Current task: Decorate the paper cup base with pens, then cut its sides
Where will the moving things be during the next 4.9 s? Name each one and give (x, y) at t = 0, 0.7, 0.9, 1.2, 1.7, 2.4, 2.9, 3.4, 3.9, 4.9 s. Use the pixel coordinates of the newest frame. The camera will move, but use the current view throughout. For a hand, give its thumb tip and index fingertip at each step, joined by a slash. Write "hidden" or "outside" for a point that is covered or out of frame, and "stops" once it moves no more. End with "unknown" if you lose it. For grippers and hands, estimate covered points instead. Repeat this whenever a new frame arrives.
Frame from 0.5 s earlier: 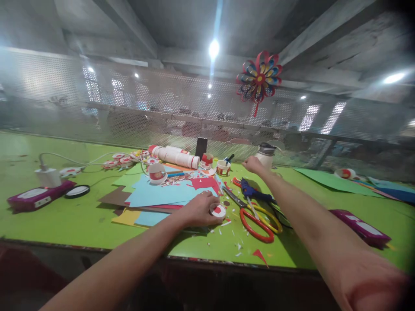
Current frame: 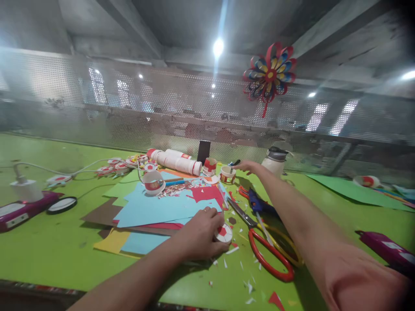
white paper cup base with red pattern: (224, 233) (224, 234) (224, 233) (224, 233) (224, 233) (219, 238) (215, 229) (224, 250) stops
small blue paint jar: (231, 168) (231, 168) (231, 168) (232, 168) (246, 161) (241, 224) (239, 229) (241, 233) stops
black marker with blue tip: (235, 163) (235, 163) (235, 163) (235, 164) (249, 155) (263, 218) (258, 229) (264, 233) (284, 224) (277, 222)
left hand: (231, 245)/(223, 233) (231, 246)/(222, 235) (230, 248)/(223, 234) (231, 248)/(223, 235) (232, 246)/(222, 231) (223, 253)/(223, 234) (217, 244)/(222, 220) (228, 273)/(226, 241) (230, 274)/(228, 239) (229, 277)/(229, 242)

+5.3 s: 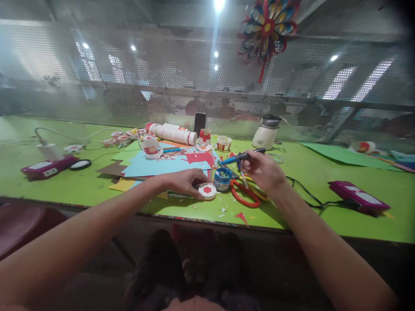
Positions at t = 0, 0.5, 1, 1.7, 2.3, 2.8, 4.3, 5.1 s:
black marker with blue tip: (241, 157) (235, 170) (227, 167) (222, 176) (220, 177) stops
left hand: (205, 201)/(211, 189) (208, 208)/(209, 192) (207, 211)/(210, 188) (209, 209)/(209, 193) stops
right hand: (246, 150)/(248, 156) (235, 164)/(236, 165) (223, 159)/(228, 167) (218, 170)/(222, 175) (214, 174)/(219, 178) stops

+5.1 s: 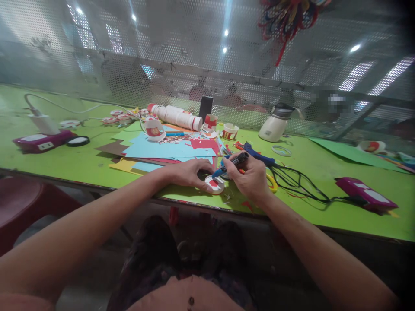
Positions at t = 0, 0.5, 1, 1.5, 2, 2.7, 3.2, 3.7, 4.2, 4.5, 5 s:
black marker with blue tip: (230, 165) (230, 166) (231, 165) (231, 165) (231, 165) (235, 163) (232, 165) (232, 165) (231, 166) (232, 167) (252, 152)
right hand: (224, 161)/(229, 167) (225, 160)/(231, 167) (226, 160)/(231, 167) (225, 160)/(231, 168) (225, 159)/(231, 166) (229, 157)/(235, 166) (226, 160)/(232, 168) (226, 160)/(231, 168) (226, 161)/(231, 168) (227, 162)/(231, 169) (251, 143)/(250, 149)

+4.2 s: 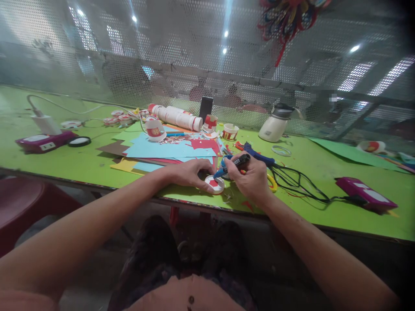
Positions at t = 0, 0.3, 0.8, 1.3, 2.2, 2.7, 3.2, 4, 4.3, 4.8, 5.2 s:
black marker with blue tip: (231, 166) (232, 167) (252, 152) (244, 151) (258, 146) (237, 159) (230, 165) stops
right hand: (226, 161)/(231, 168) (227, 162)/(231, 169) (251, 143)/(250, 149) (238, 144)/(241, 152) (260, 134)/(257, 148) (238, 147)/(237, 160) (228, 155)/(230, 162) stops

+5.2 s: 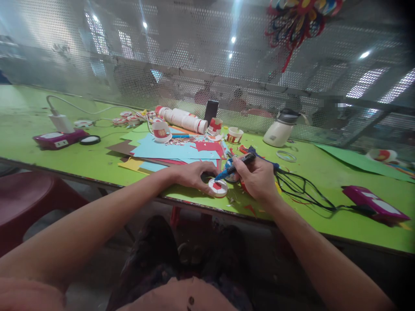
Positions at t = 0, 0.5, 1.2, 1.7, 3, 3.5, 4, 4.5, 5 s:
black marker with blue tip: (234, 168) (234, 168) (234, 168) (238, 165) (235, 168) (244, 164) (236, 168) stops
right hand: (233, 159)/(235, 168) (232, 159)/(235, 169) (231, 159)/(236, 172) (239, 155)/(239, 166) (233, 160)/(236, 172) (242, 154)/(243, 164) (235, 159)/(238, 170) stops

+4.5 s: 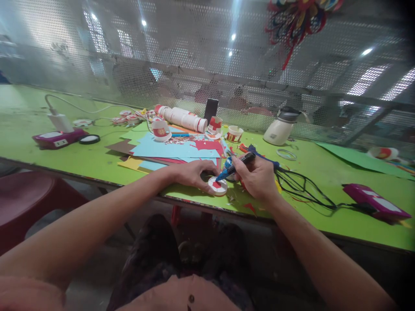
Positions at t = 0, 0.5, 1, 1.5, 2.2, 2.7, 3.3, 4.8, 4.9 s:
right hand: (233, 158)/(235, 169) (231, 159)/(235, 169) (235, 156)/(237, 167) (231, 158)/(234, 167) (228, 159)/(235, 171) (237, 154)/(239, 167) (230, 159)/(233, 167) (241, 152)/(239, 163) (240, 152)/(238, 162)

